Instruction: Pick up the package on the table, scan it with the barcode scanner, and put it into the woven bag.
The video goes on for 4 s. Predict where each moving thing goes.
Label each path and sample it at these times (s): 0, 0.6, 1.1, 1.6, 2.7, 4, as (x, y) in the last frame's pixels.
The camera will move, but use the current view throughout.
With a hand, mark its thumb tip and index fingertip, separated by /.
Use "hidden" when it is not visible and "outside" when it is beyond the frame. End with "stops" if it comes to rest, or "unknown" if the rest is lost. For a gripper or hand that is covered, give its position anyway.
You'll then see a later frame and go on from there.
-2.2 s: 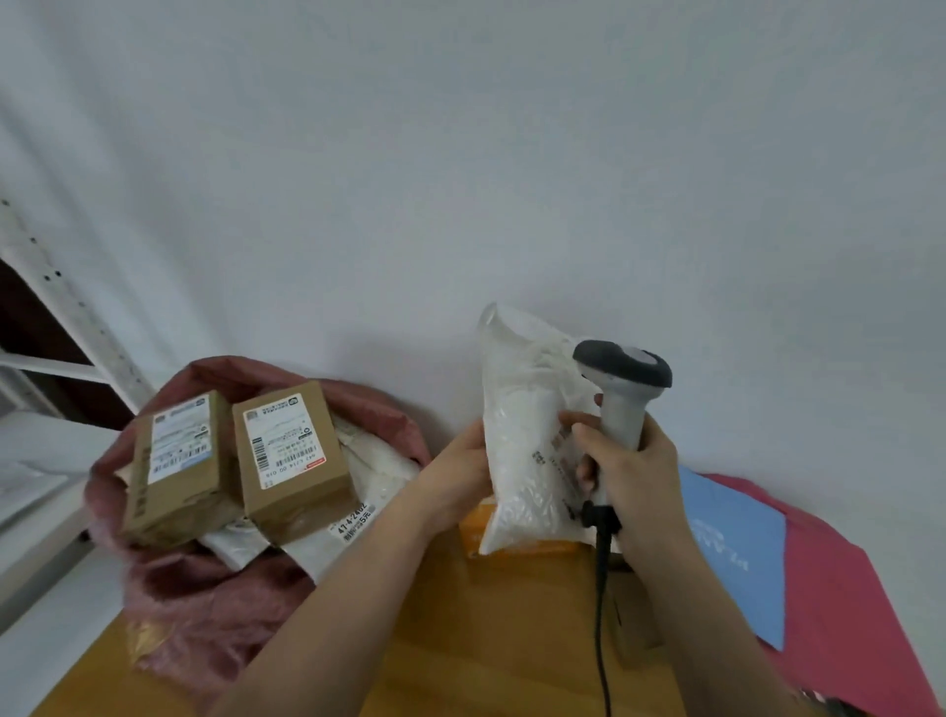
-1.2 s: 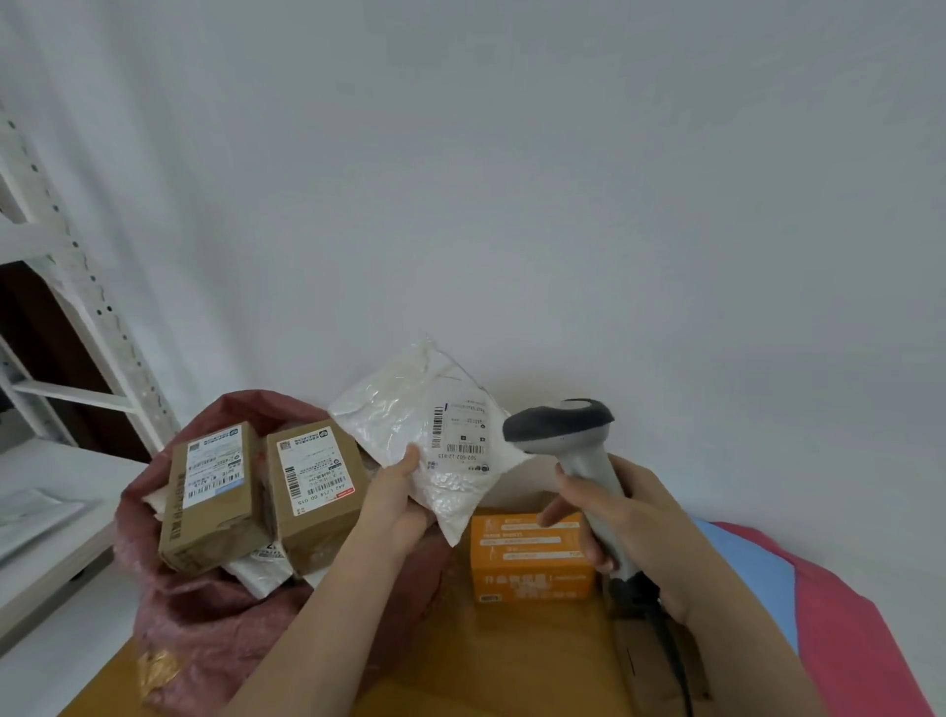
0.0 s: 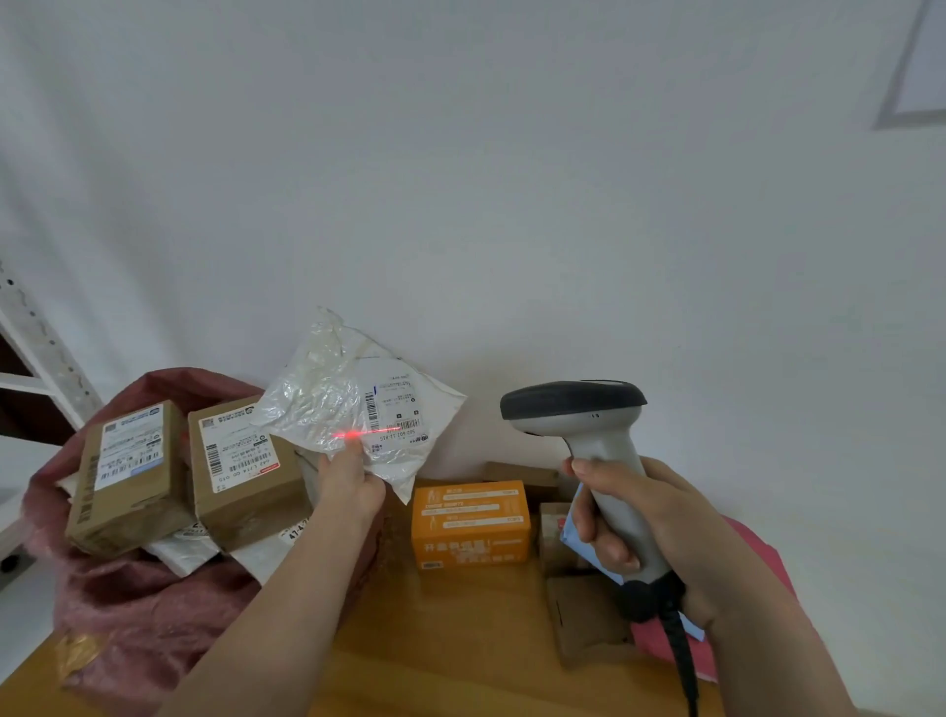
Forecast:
barcode scanner: (596, 451) (570, 494) (560, 555) (512, 648) outside hidden
white plastic mailer: (359, 402) (436, 491) (388, 578) (313, 662) outside (57, 413)
red woven bag: (170, 577) (170, 577) (170, 577) (170, 577) (170, 577) (236, 581)
left hand: (363, 436)/(350, 426) (380, 493)/(376, 494) (358, 537)/(355, 538) (322, 571)/(320, 568) (266, 582)/(260, 575) (175, 437)/(163, 438)
right hand: (568, 467)/(570, 523) (545, 516)/(565, 558) (535, 583)/(566, 637) (502, 699)/(536, 618) outside/(476, 704) (376, 463)/(380, 443)

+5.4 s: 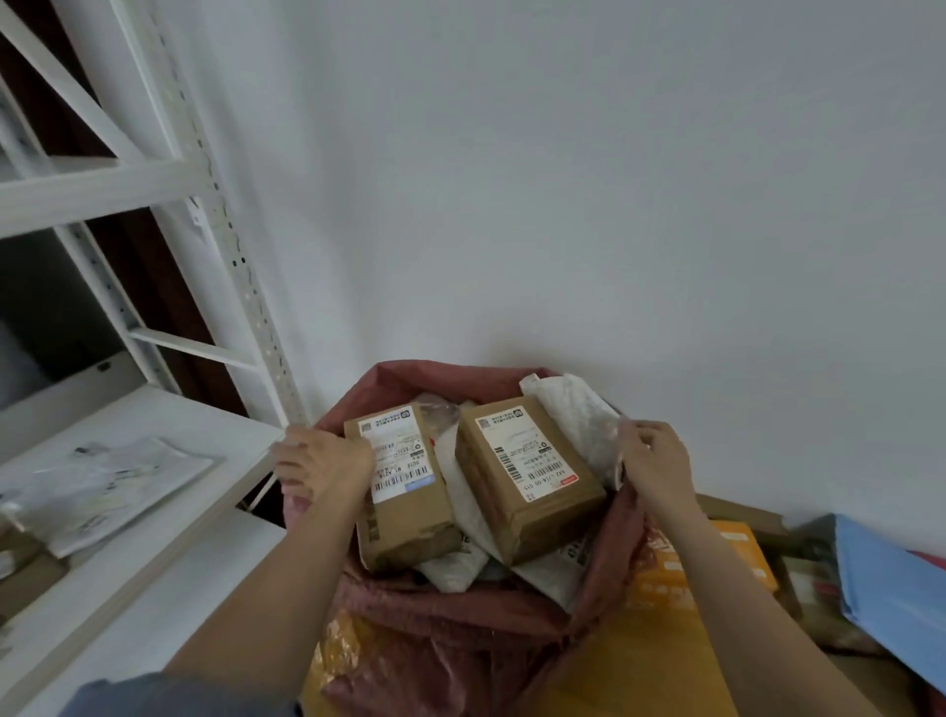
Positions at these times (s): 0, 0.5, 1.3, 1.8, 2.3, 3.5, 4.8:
red woven bag: (466, 584) (460, 564) (467, 531) (475, 548) (459, 520) (472, 526) (471, 550)
brown box with white label: (529, 475) (529, 475) (529, 475) (529, 475) (470, 434) (458, 442) (454, 401)
left hand: (348, 441)/(296, 442) (327, 442)/(334, 443) (284, 356)/(271, 320) (320, 438)/(292, 426) (437, 381)/(433, 350) (497, 479)/(523, 402) (565, 591)/(541, 610)
right hand: (623, 418)/(617, 457) (603, 421)/(602, 411) (612, 332)/(623, 292) (601, 413)/(651, 377) (641, 406)/(608, 376) (656, 427)/(652, 387) (691, 605)/(686, 560)

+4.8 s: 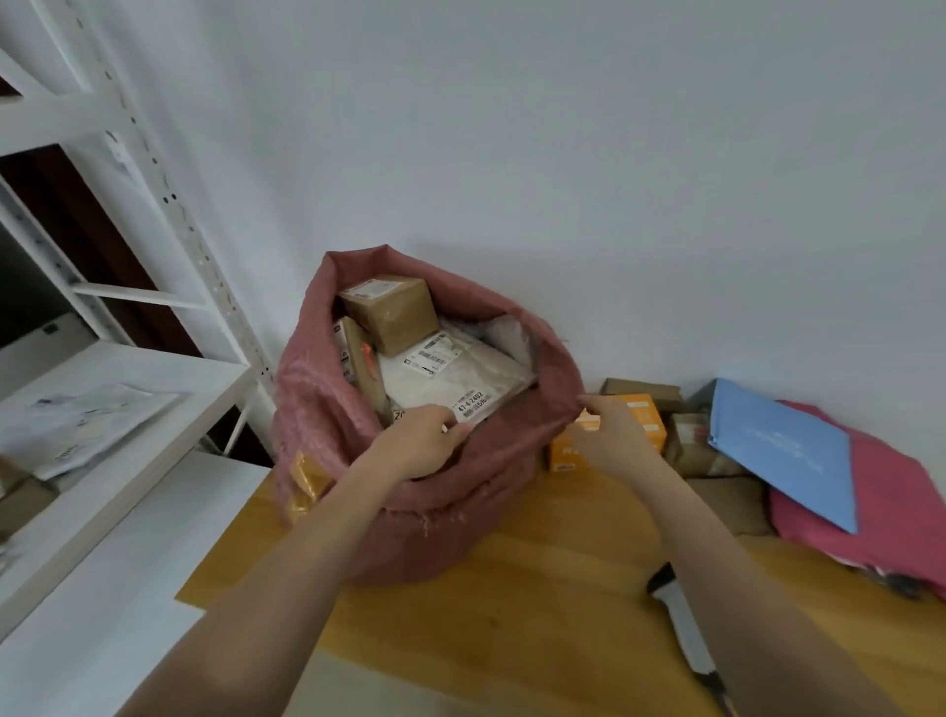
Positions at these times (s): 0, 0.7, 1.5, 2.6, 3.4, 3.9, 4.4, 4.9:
barcode scanner: (683, 621) (683, 621) (683, 621) (683, 621) (738, 515) (791, 357) (834, 333) (851, 340)
blue mailer: (786, 448) (786, 448) (775, 438) (578, 521) (596, 496) (562, 368) (515, 345) (508, 356)
left hand: (471, 421)/(456, 440) (615, 446)/(620, 440) (678, 499)/(681, 503) (595, 517)/(589, 517) (606, 477)/(610, 474) (598, 293)/(589, 306) (554, 250)/(537, 275) (541, 262)/(531, 281)
right hand: (566, 421)/(568, 396) (705, 498)/(699, 470) (826, 491)/(809, 462) (718, 589)/(703, 595) (726, 543)/(742, 544) (778, 395)/(804, 382) (825, 379)/(863, 378) (849, 387)/(890, 382)

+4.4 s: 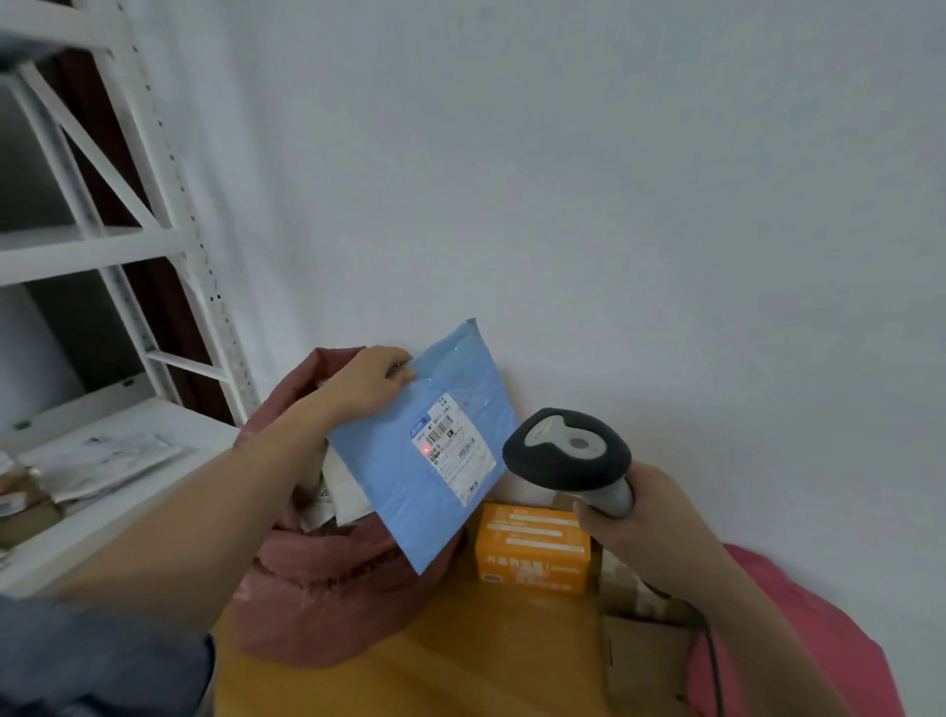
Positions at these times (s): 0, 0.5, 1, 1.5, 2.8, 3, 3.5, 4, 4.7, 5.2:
barcode scanner: (579, 464) (588, 472) (585, 470) (538, 467) (740, 567) (765, 602) (735, 615) (683, 559) (591, 463) (542, 443)
blue mailer: (429, 444) (425, 452) (404, 462) (280, 395) (361, 451) stops
flat brown cardboard box: (647, 665) (647, 665) (647, 665) (647, 665) (647, 665) (647, 665) (623, 680) (581, 603) (519, 448) (374, 401)
left hand: (409, 368)/(397, 386) (403, 376)/(398, 390) (375, 386)/(374, 402) (259, 402)/(249, 362) (619, 620)/(624, 581) (650, 683)/(645, 606) outside/(571, 648) (576, 622)/(566, 637) (513, 511)/(510, 474) (382, 462)/(369, 432)
right hand: (572, 505)/(584, 506) (587, 515)/(598, 513) (584, 520)/(595, 518) (522, 509)/(537, 500) (722, 593)/(732, 602) (753, 634)/(767, 644) (726, 650)/(742, 652) (661, 577)/(671, 592) (560, 484)/(561, 486) (512, 477)/(536, 517)

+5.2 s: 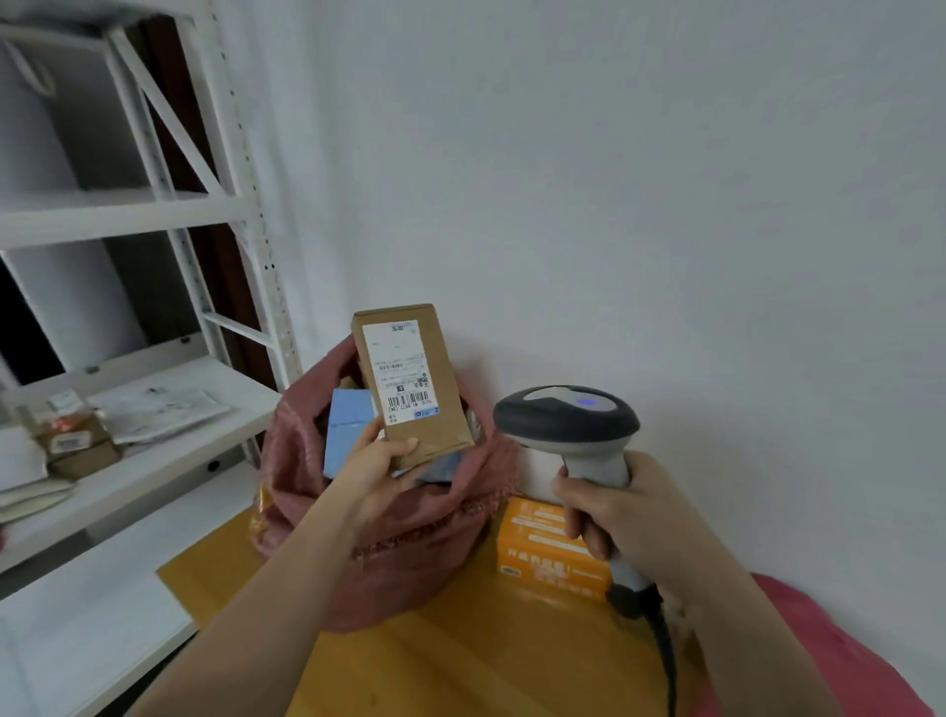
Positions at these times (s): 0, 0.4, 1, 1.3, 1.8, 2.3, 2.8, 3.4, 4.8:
barcode scanner: (585, 448) (601, 444) (710, 512) (763, 532) (725, 530) (692, 541) (686, 549) (751, 575) (624, 470)
flat brown cardboard box: (412, 383) (378, 401) (404, 460) stops
orange box: (554, 548) (554, 548) (554, 548) (554, 548) (554, 548) (554, 541) (560, 605) (574, 557) (432, 421)
left hand: (415, 444)/(405, 414) (386, 435)/(372, 422) (489, 453)/(498, 434) (564, 496)/(576, 486) (566, 550)/(561, 504) (551, 569)/(558, 494) (565, 611)/(539, 548) (573, 559)/(565, 574) (425, 445)/(408, 431)
right hand: (549, 479)/(571, 524) (560, 471)/(565, 495) (674, 528)/(675, 537) (729, 547)/(733, 557) (695, 541)/(699, 552) (667, 557)/(671, 567) (656, 559)/(662, 570) (706, 585)/(701, 584) (592, 499)/(606, 523)

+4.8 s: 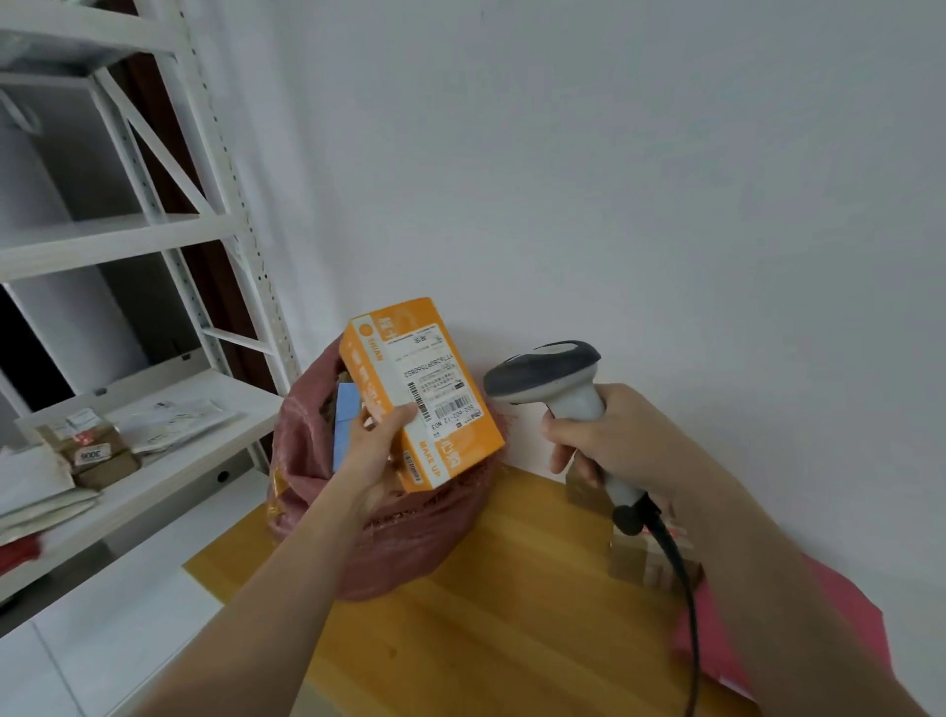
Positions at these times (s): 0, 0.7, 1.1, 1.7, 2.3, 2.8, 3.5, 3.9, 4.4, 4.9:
barcode scanner: (565, 398) (621, 379) (593, 407) (516, 367) (559, 370) (663, 387) (735, 492) (718, 484) (682, 379) (692, 374)
orange box: (421, 393) (365, 432) (340, 437) (422, 390) (451, 391) stops
small box with red tape: (650, 554) (650, 554) (650, 554) (650, 554) (650, 554) (650, 554) (655, 552) (597, 548) (581, 385) (585, 379)
left hand: (415, 410)/(400, 402) (374, 436)/(333, 450) (341, 413)/(296, 449) (412, 370)/(398, 384) (466, 370)/(418, 371) (548, 374)/(537, 358) (632, 565)/(623, 504) (597, 542)/(575, 534) (556, 425)/(549, 360) (537, 398)/(549, 342)
right hand: (542, 423)/(554, 440) (587, 409)/(622, 452) (565, 429)/(575, 449) (493, 379)/(496, 379) (537, 379)/(539, 379) (636, 395)/(638, 399) (714, 502)/(714, 507) (694, 491)/(693, 500) (647, 377)/(653, 384) (657, 360)/(667, 373)

